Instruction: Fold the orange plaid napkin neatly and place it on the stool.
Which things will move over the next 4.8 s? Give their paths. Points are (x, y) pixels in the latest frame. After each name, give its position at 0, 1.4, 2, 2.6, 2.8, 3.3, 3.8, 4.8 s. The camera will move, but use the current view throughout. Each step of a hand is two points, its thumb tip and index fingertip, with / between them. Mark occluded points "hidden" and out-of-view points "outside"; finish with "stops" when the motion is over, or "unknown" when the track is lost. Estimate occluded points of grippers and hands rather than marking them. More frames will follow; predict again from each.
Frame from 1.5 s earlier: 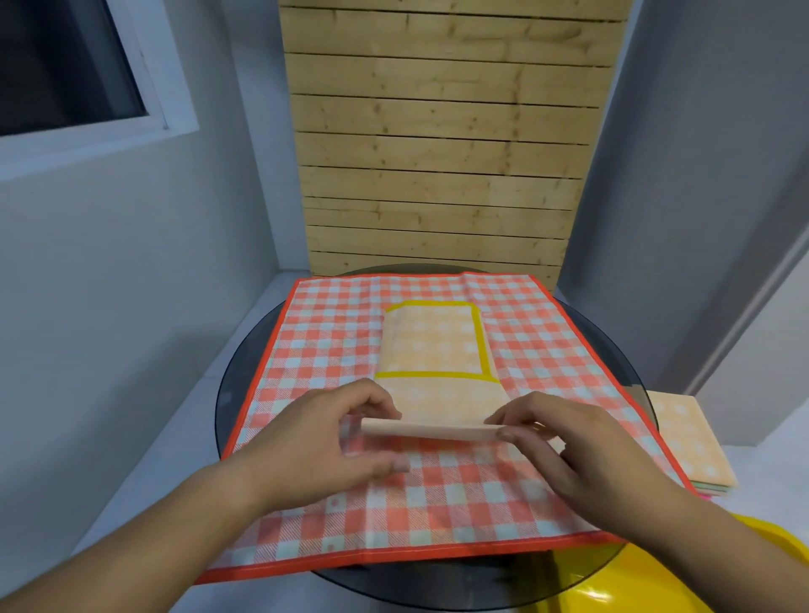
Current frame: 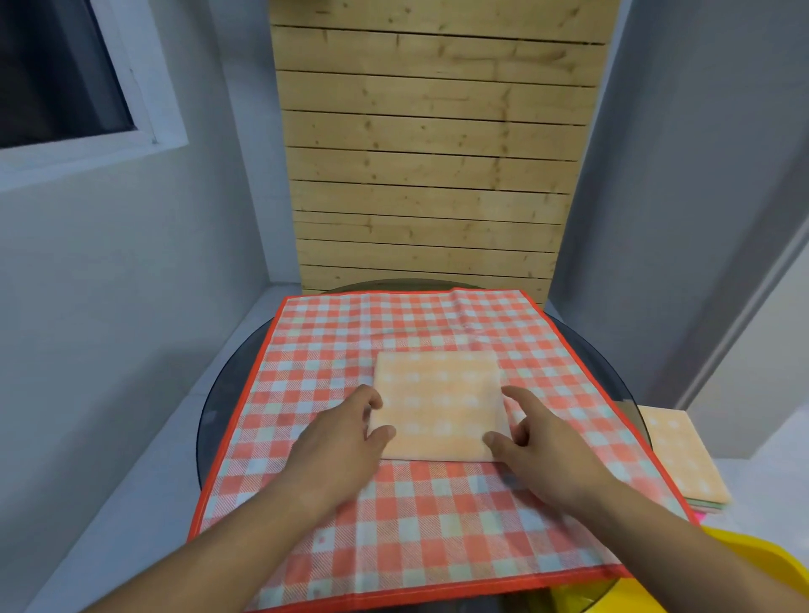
orange plaid napkin: (439, 404) (435, 405) (435, 406) (441, 403) (435, 405) (451, 405) (437, 401) outside
left hand: (391, 420)/(384, 401) (428, 436)/(388, 402) (375, 450)/(384, 405) (418, 374)/(424, 341) (428, 386)/(426, 352) (438, 394)/(437, 359) (401, 379)/(382, 370) (782, 449)/(729, 383)
right hand: (482, 430)/(494, 382) (443, 435)/(478, 406) (494, 450)/(481, 415) (460, 373)/(453, 350) (440, 391)/(444, 357) (463, 390)/(472, 355) (493, 373)/(492, 365) outside

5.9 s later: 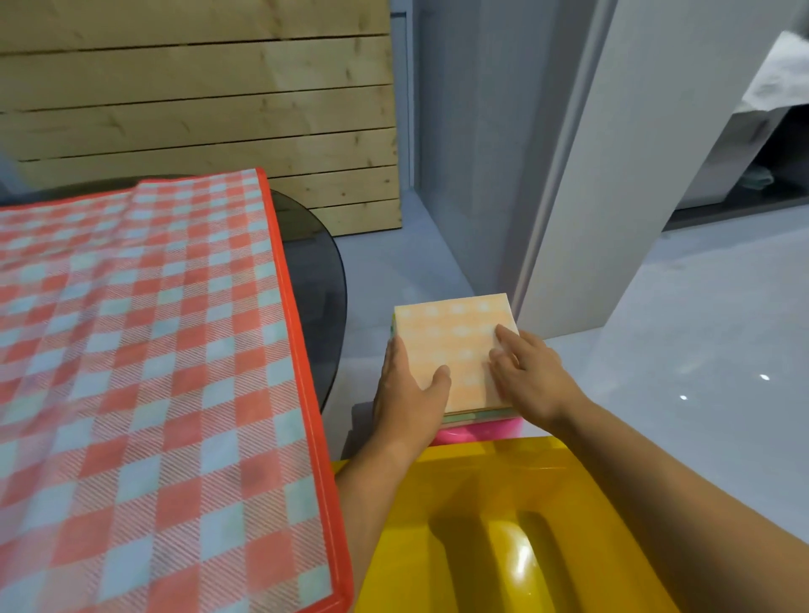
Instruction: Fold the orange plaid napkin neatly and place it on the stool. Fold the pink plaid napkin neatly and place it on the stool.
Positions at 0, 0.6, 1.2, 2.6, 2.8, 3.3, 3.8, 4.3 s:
pink plaid napkin with red trim: (114, 348) (114, 348) (114, 348) (212, 334) (211, 332) (199, 310) (252, 302) (260, 316)
left hand: (448, 360)/(407, 327) (444, 357)/(393, 323) (485, 387)/(435, 305) outside outside unknown
right hand: (496, 342)/(493, 333) (501, 335)/(512, 303) (510, 201)/(466, 247) outside outside unknown

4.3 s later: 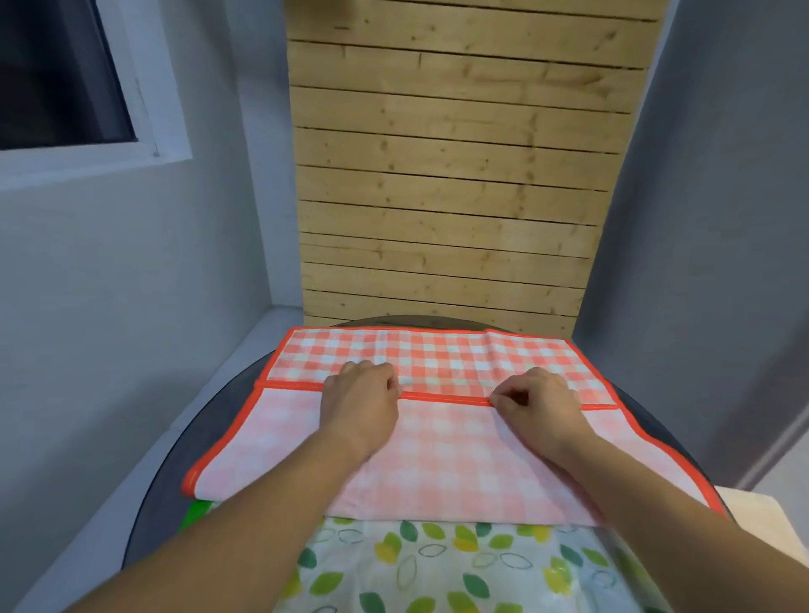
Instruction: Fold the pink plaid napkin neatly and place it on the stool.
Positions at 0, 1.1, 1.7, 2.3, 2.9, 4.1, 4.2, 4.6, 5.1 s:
pink plaid napkin with red trim: (442, 423) (444, 416) (444, 407) (433, 401) (422, 402) (448, 396) (449, 396) (439, 392) (415, 395)
left hand: (389, 380)/(395, 392) (403, 385)/(393, 371) (321, 478)/(312, 424) (413, 477)/(399, 425) (415, 475)/(399, 427) (288, 499)/(283, 435) (251, 515)/(271, 430) (427, 463)/(424, 418) (444, 486)/(426, 435)
right hand: (495, 392)/(489, 401) (421, 495)/(439, 425) (421, 507)/(436, 431) (427, 497)/(440, 431) (559, 475)/(553, 417) (458, 504)/(481, 434) (458, 504)/(481, 434) (454, 500)/(483, 434) (564, 492)/(569, 429)

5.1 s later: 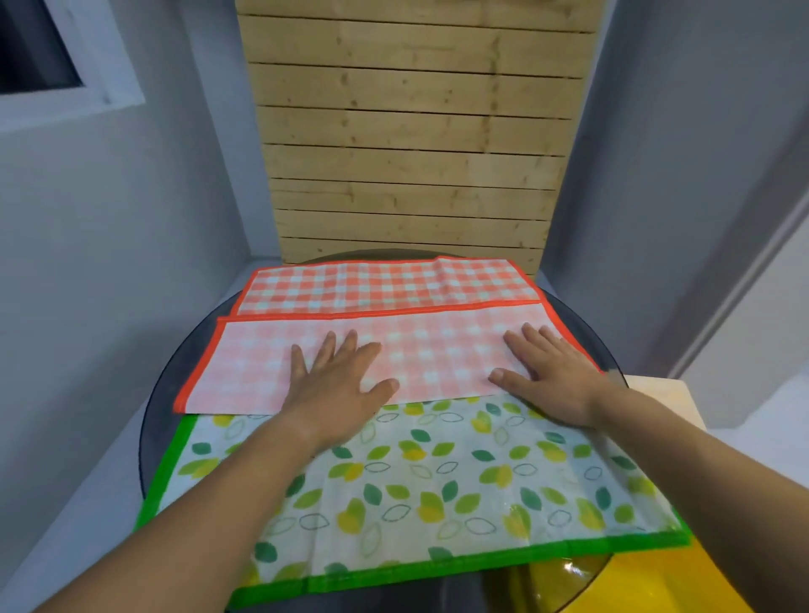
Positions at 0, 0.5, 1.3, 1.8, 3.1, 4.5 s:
pink plaid napkin with red trim: (392, 329) (389, 327) (404, 400) (409, 400) (412, 395) (416, 460)
left hand: (396, 374)/(384, 340) (390, 394)/(392, 396) (390, 439)/(391, 375) (397, 435)/(400, 378) (393, 425)/(392, 379) (413, 537)/(426, 452)
right hand: (492, 372)/(505, 330) (455, 394)/(450, 396) (447, 488)/(436, 440) (431, 448)/(436, 385) (458, 279)/(460, 291) (468, 524)/(460, 521)

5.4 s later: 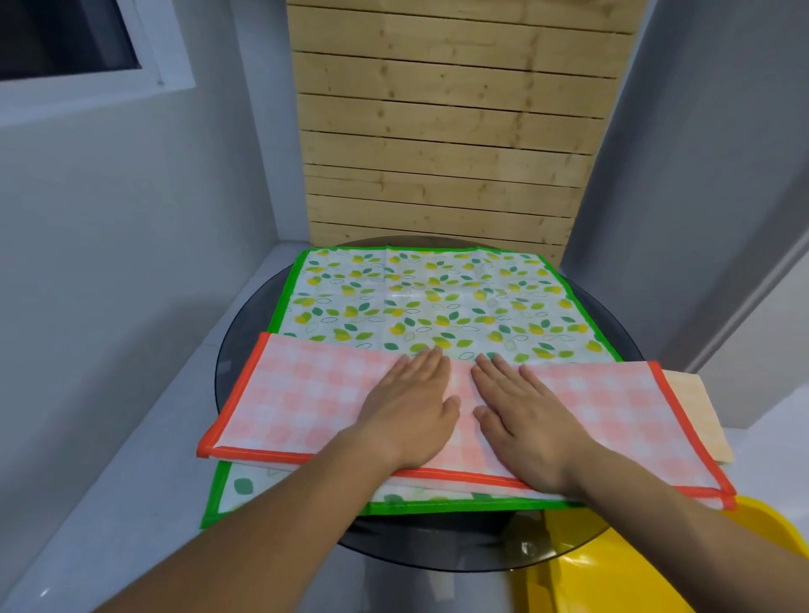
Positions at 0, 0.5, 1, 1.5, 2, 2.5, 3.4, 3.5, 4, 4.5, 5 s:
pink plaid napkin with red trim: (463, 415) (462, 416) (456, 411) (454, 415) (460, 415) (426, 380) (456, 384) (456, 389) (456, 395) (457, 389) (466, 342)
left hand: (453, 389)/(444, 346) (342, 357)/(310, 325) (453, 390)/(448, 344) (446, 375)/(443, 344) (422, 365)/(419, 356) (400, 326)/(391, 322) (425, 468)/(427, 446) (435, 507)/(428, 480) (428, 595)/(418, 526) (436, 567)/(414, 523) (422, 418)/(436, 374)
right hand: (476, 400)/(471, 357) (477, 400)/(472, 356) (480, 400)/(483, 355) (579, 391)/(597, 360) (547, 379)/(546, 368) (513, 374)/(504, 350) (509, 497)/(511, 471) (509, 529)/(515, 499) (509, 595)/(520, 552) (515, 537)/(517, 521) (547, 367)/(546, 377)

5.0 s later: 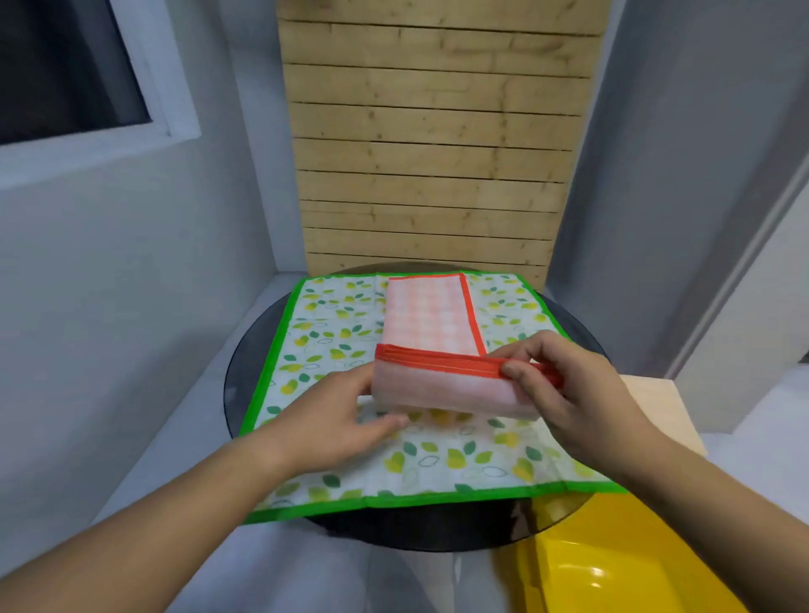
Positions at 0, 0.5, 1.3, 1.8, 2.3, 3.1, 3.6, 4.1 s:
left hand: (407, 417)/(417, 378) (401, 368)/(397, 375) (434, 395)/(406, 369) (431, 388)/(404, 357) (423, 388)/(398, 363) (401, 408)/(398, 371) (393, 399)/(394, 393) (425, 398)/(395, 389)
right hand: (504, 364)/(504, 372) (479, 387)/(492, 344) (441, 396)/(473, 380) (458, 387)/(476, 383) (434, 398)/(477, 380) (478, 398)/(475, 387) (476, 395)/(474, 393) (451, 403)/(474, 389)

